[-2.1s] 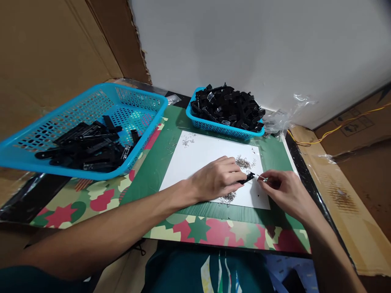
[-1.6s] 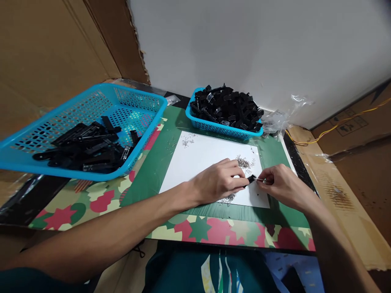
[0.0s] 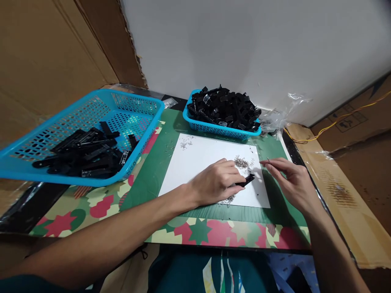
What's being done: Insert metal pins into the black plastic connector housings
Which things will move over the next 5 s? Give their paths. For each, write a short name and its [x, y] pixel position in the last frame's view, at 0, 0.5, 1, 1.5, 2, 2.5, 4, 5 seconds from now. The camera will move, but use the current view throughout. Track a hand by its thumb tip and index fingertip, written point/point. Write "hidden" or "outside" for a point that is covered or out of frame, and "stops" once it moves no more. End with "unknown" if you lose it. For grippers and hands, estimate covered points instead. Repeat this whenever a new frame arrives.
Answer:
thin metal pick tool: [264, 164] [266, 166] [264, 166] [266, 170] [274, 165] [263, 174] [263, 182] [262, 178]
right hand: [267, 165]/[261, 166] [263, 161]/[266, 166] [260, 163]/[262, 169] [267, 163]/[261, 167] [272, 162]/[269, 163] [258, 174]/[259, 180] [259, 180]/[257, 184] [264, 178]/[256, 179]

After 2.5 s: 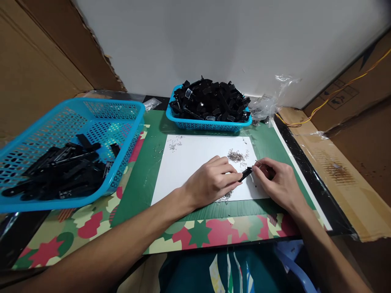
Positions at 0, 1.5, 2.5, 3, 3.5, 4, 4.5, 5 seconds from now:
black plastic connector housing: [245, 174] [243, 179] [242, 176] [245, 174] [244, 173] [245, 174] [224, 141] [221, 135]
thin metal pick tool: [258, 166] [259, 173] [257, 170] [262, 157] [259, 159] [258, 159] [251, 152] [239, 165]
left hand: [240, 181]/[242, 178] [242, 184]/[240, 182] [240, 183]/[241, 180] [239, 183]/[240, 180] [240, 182]/[240, 180] [240, 182]/[241, 180] [223, 146]/[217, 143] [220, 148]/[222, 149]
right hand: [253, 167]/[255, 173] [255, 173]/[254, 177] [259, 170]/[252, 171] [254, 158]/[256, 163] [253, 161]/[255, 166] [251, 161]/[251, 167] [252, 150]/[246, 157] [240, 163]/[236, 168]

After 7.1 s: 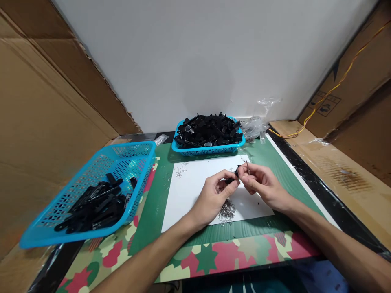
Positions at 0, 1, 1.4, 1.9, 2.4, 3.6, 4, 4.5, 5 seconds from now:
black plastic connector housing: [234, 176] [234, 172] [233, 169] [233, 168] [221, 161] [219, 161] [212, 156] [207, 155] [214, 159]
thin metal pick tool: [247, 167] [253, 173] [251, 176] [248, 176] [245, 180] [235, 199] [227, 195] [229, 189] [228, 190]
left hand: [241, 181]/[240, 183] [237, 185]/[241, 185] [237, 181]/[240, 182] [235, 176]/[237, 182] [224, 171]/[227, 172] [221, 170]/[226, 171] [214, 167]/[218, 167] [210, 165]/[213, 166] [214, 167]/[220, 170]
right hand: [240, 177]/[243, 182] [241, 178]/[245, 182] [239, 182]/[243, 186] [237, 179]/[237, 181] [242, 183]/[242, 188] [231, 201]/[231, 204] [223, 196]/[224, 199] [225, 193]/[226, 197] [227, 196]/[226, 199]

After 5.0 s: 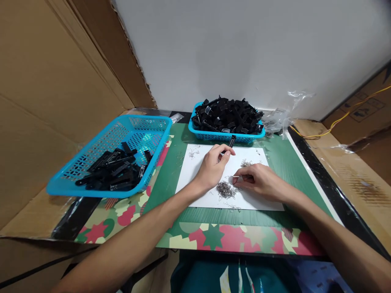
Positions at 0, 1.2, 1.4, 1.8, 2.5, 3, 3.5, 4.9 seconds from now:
black plastic connector housing: [231, 144] [244, 154] [245, 154] [244, 150] [243, 142] [251, 152] [250, 153] [252, 175]
thin metal pick tool: [238, 177] [257, 162] [258, 161] [264, 160] hidden hidden hidden hidden
left hand: [230, 151]/[235, 156] [239, 169]/[242, 171] [236, 172]/[242, 171] [244, 162]/[243, 166] [242, 156]/[240, 144] [248, 165]/[250, 146] [247, 166]/[249, 145] [250, 179]/[250, 162]
right hand: [237, 182]/[235, 186] [245, 164]/[242, 166] [243, 165]/[242, 168] [246, 162]/[245, 163] [261, 162]/[257, 163] [256, 165]/[249, 169] [256, 166]/[250, 170] [258, 177]/[255, 179]

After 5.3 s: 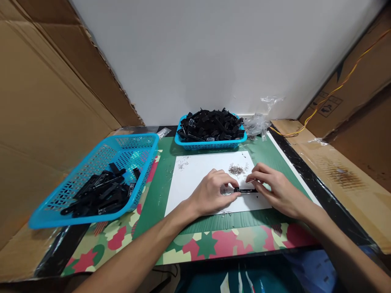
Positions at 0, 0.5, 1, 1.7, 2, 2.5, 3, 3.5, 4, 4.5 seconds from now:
black plastic connector housing: [245, 190] [242, 190] [239, 190] [242, 175] [240, 173] [199, 137] [203, 103] [200, 108] hidden hidden
thin metal pick tool: hidden [248, 171] [244, 174] [273, 154] [280, 144] [255, 164] [244, 169] [248, 168] hidden hidden
left hand: [241, 195]/[238, 190] [239, 194]/[238, 191] [239, 193]/[238, 192] [235, 181]/[234, 177] [231, 177]/[232, 173] [200, 138]/[198, 135] [199, 96]/[196, 97] [202, 95]/[200, 103] [140, 147]/[136, 149] [142, 176]/[139, 176]
right hand: [253, 180]/[246, 184] [239, 177]/[243, 183] [237, 180]/[244, 192] [264, 154]/[261, 157] [272, 145]/[269, 146] [253, 168]/[250, 170] [243, 171]/[240, 176] [247, 169]/[243, 176] [254, 177]/[250, 174] [242, 171]/[242, 179]

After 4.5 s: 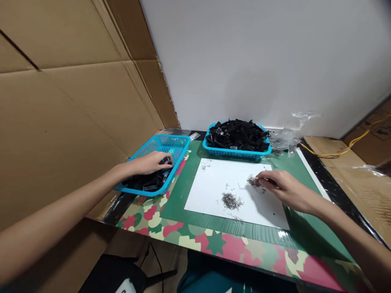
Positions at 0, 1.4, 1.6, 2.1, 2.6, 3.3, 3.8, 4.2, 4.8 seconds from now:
black plastic connector housing: hidden [158, 141] [161, 134] [241, 172] [243, 173] [245, 171] [243, 170] [249, 175] [252, 194]
thin metal pick tool: hidden hidden hidden hidden hidden hidden [260, 182] [276, 176] [271, 189]
left hand: [174, 166]/[172, 166] [155, 135]/[155, 137] [162, 124]/[161, 123] [248, 161]/[252, 160] [249, 171]/[251, 164] [253, 177]/[252, 167] [251, 176]/[246, 160] [254, 183]/[258, 168] [260, 207]/[259, 201]
right hand: [260, 179]/[259, 188] [263, 181]/[263, 184] [261, 182]/[262, 185] [259, 181]/[259, 183] [261, 182]/[256, 184] [257, 184]/[251, 185] [252, 181]/[251, 181] [263, 175]/[266, 180] [262, 194]/[268, 197]

